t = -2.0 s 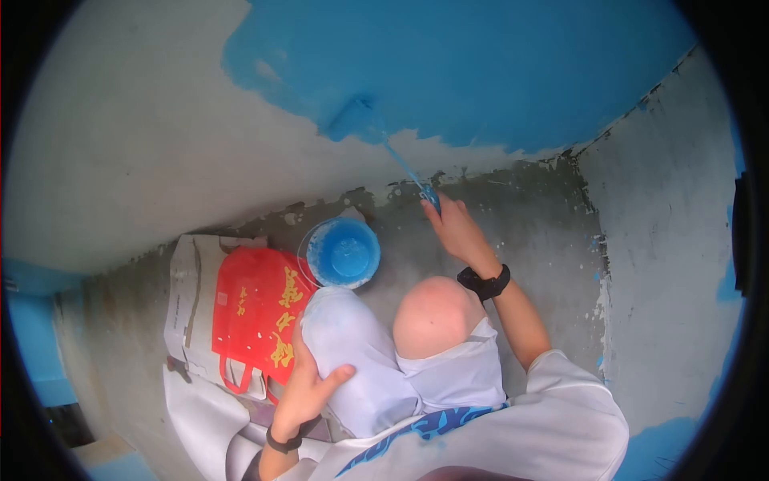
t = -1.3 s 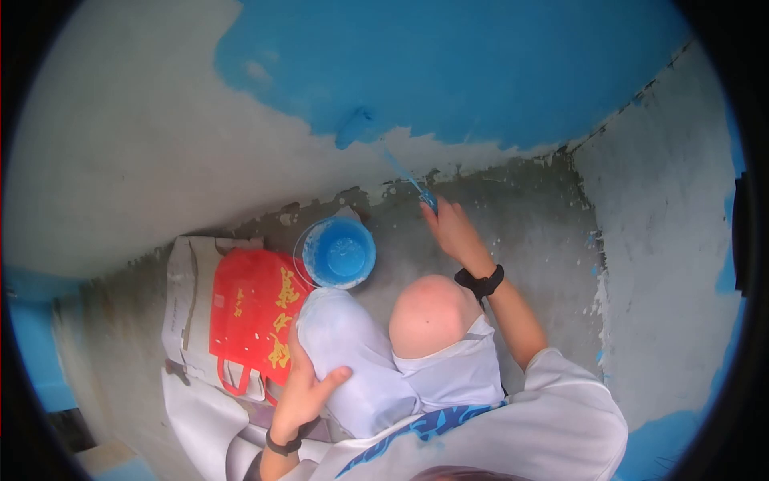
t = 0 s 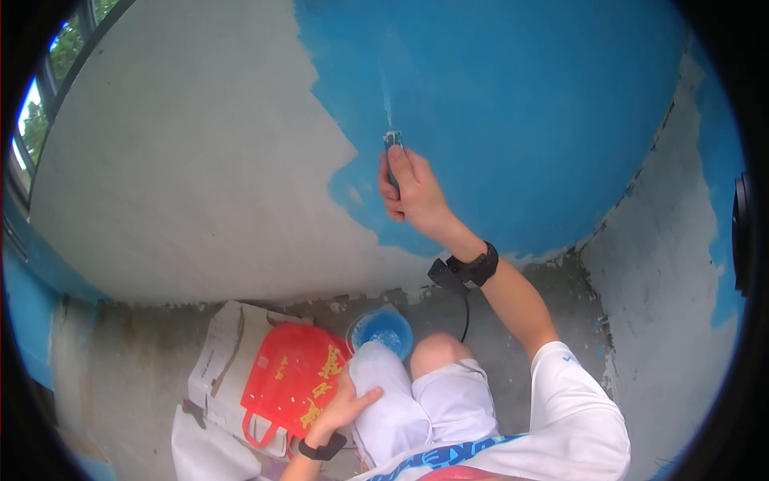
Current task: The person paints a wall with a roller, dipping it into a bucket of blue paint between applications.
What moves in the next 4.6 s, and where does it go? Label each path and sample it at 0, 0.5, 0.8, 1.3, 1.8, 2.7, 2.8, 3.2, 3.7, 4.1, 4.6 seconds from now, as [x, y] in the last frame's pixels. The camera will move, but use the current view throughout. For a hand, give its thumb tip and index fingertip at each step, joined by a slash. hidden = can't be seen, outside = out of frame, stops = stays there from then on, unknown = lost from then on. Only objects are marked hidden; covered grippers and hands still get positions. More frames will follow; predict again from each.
small blue paint roller: [387, 96] [410, 187] [411, 202] [361, 124] [403, 216] [472, 219] [479, 192] [468, 238] [463, 286] [466, 277] [465, 286]
left hand: [384, 390]/[358, 359] [385, 401]/[354, 365] [388, 407]/[352, 369] stops
right hand: [393, 144]/[391, 176] [421, 248]/[421, 259] [420, 261]/[418, 266] [370, 174]/[373, 190] [419, 266]/[419, 268] [492, 272]/[494, 286] [496, 253]/[496, 269] [467, 284]/[466, 292] [466, 320]/[467, 332] [473, 310]/[472, 328] [479, 311]/[480, 328]

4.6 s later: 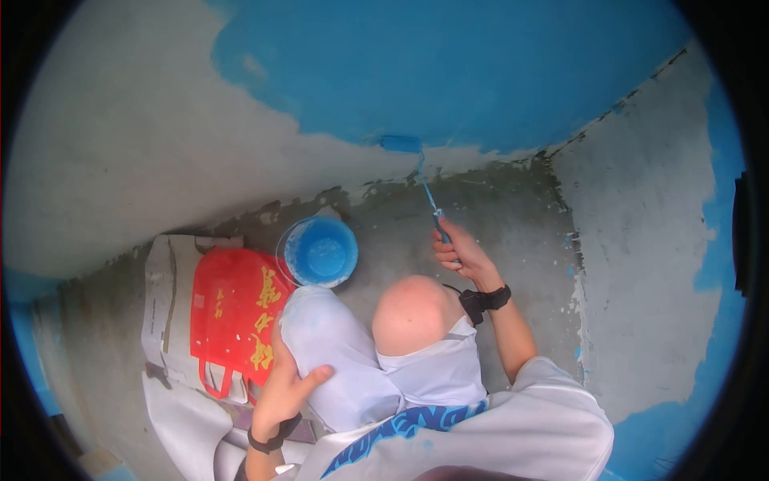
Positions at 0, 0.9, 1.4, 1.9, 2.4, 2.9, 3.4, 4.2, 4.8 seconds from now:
small blue paint roller: [423, 183] [401, 177] [401, 176] [387, 176] [348, 243] [336, 246] [343, 248] stops
left hand: [334, 367]/[284, 314] [336, 371]/[287, 318] [336, 371]/[285, 319] [338, 374]/[286, 319] [339, 385]/[282, 324] [340, 386]/[284, 327] [338, 385]/[281, 327] [337, 380]/[281, 323] [335, 379]/[281, 321]
right hand: [442, 217]/[444, 240] [436, 214]/[447, 218] [432, 216]/[445, 219] [418, 216]/[432, 222] [394, 262]/[414, 262] [372, 251]/[381, 252] [374, 258]/[395, 258] [392, 273]/[398, 275] [389, 276]/[395, 277]

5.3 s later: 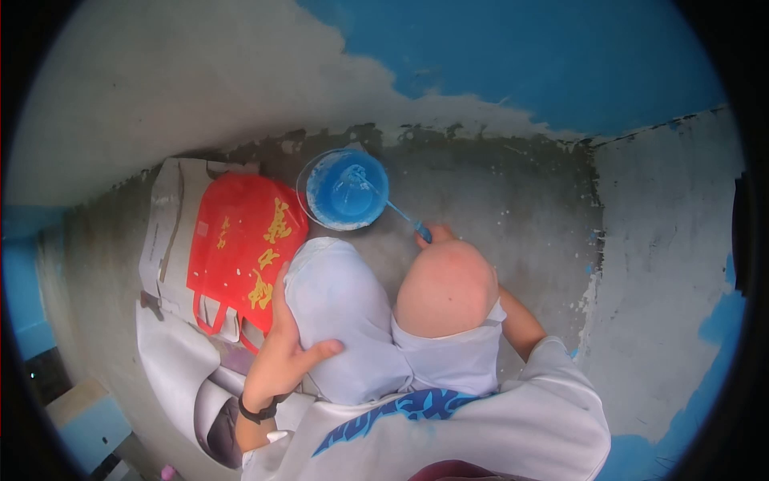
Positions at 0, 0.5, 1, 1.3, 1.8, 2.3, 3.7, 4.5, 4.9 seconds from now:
small blue paint roller: [383, 201] [387, 196] [388, 190] [387, 194] [387, 200] [433, 106] [418, 105] [353, 115] [426, 123]
right hand: [419, 238]/[426, 242] [422, 237]/[427, 241] [423, 238]/[427, 242] [422, 241]/[427, 244] [424, 242]/[431, 243] [469, 162]/[476, 174] [459, 151]/[470, 161] [393, 142]/[410, 142] [459, 162]/[472, 169]

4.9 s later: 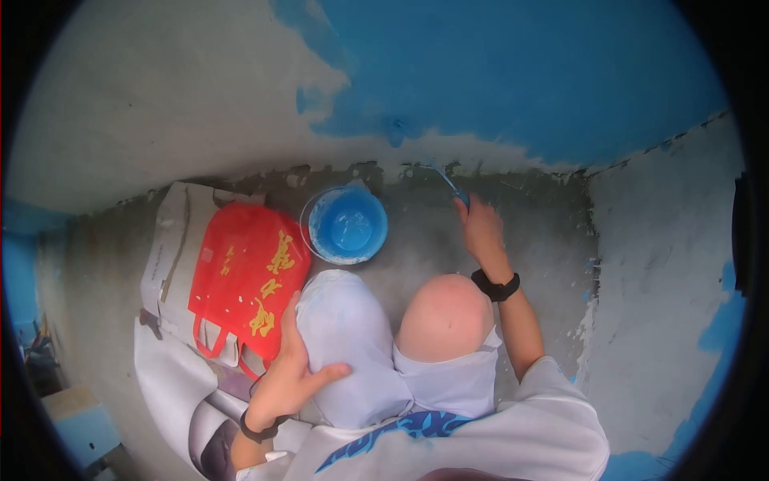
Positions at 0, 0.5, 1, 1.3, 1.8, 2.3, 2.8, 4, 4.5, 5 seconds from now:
small blue paint roller: [427, 162] [417, 113] [396, 73] [396, 80] [380, 95] [382, 116] [346, 93] [358, 122] [343, 142] [394, 143]
right hand: [456, 200]/[469, 206] [469, 191]/[477, 207] [416, 149]/[415, 158] [422, 152]/[421, 161] [400, 157]/[397, 165] [417, 184]/[421, 192] [383, 157]/[392, 170] [409, 169]/[429, 175] [383, 176]/[403, 180] [436, 187]/[454, 191]

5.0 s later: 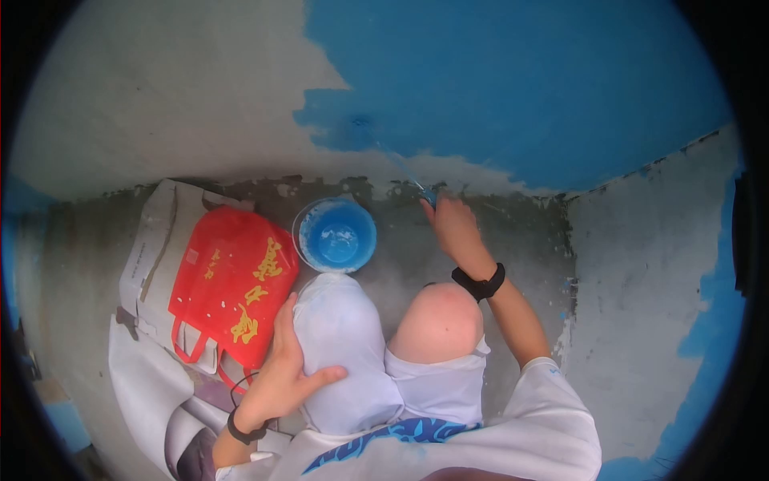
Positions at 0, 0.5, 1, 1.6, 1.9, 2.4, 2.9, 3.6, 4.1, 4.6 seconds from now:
small blue paint roller: [392, 159] [376, 164] [417, 175] [430, 181] [459, 187] [376, 149] [443, 172] [408, 170] [464, 177] [456, 180]
left hand: [348, 373]/[293, 302] [347, 372]/[294, 302] [347, 371]/[295, 299] [335, 384]/[290, 304] outside outside outside [341, 395]/[302, 307] [353, 381]/[297, 296] [348, 383]/[293, 297]
right hand: [429, 202]/[444, 208] [412, 202]/[426, 206] [442, 218]/[453, 225] [452, 225]/[460, 234] [474, 233]/[480, 239] [415, 198]/[426, 207] [466, 220]/[472, 228] [433, 224]/[440, 235] [456, 230]/[454, 247] [447, 225]/[448, 243]

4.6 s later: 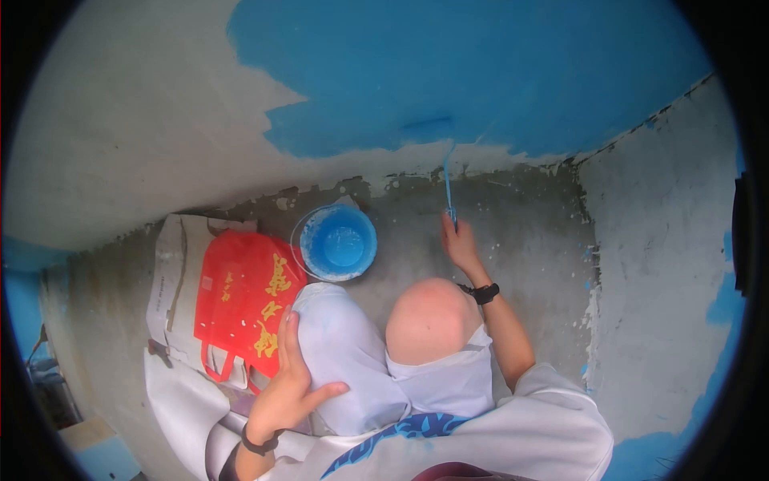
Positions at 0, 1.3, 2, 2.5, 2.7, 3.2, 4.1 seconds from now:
small blue paint roller: [446, 166] [381, 85] [386, 141] [285, 73] [233, 19] [396, 120] outside
right hand: [444, 215]/[448, 233] [394, 159]/[400, 173] [406, 204]/[413, 219] [340, 134]/[355, 150] [302, 85]/[325, 109] [423, 183]/[428, 190] [330, 6]/[354, 37]

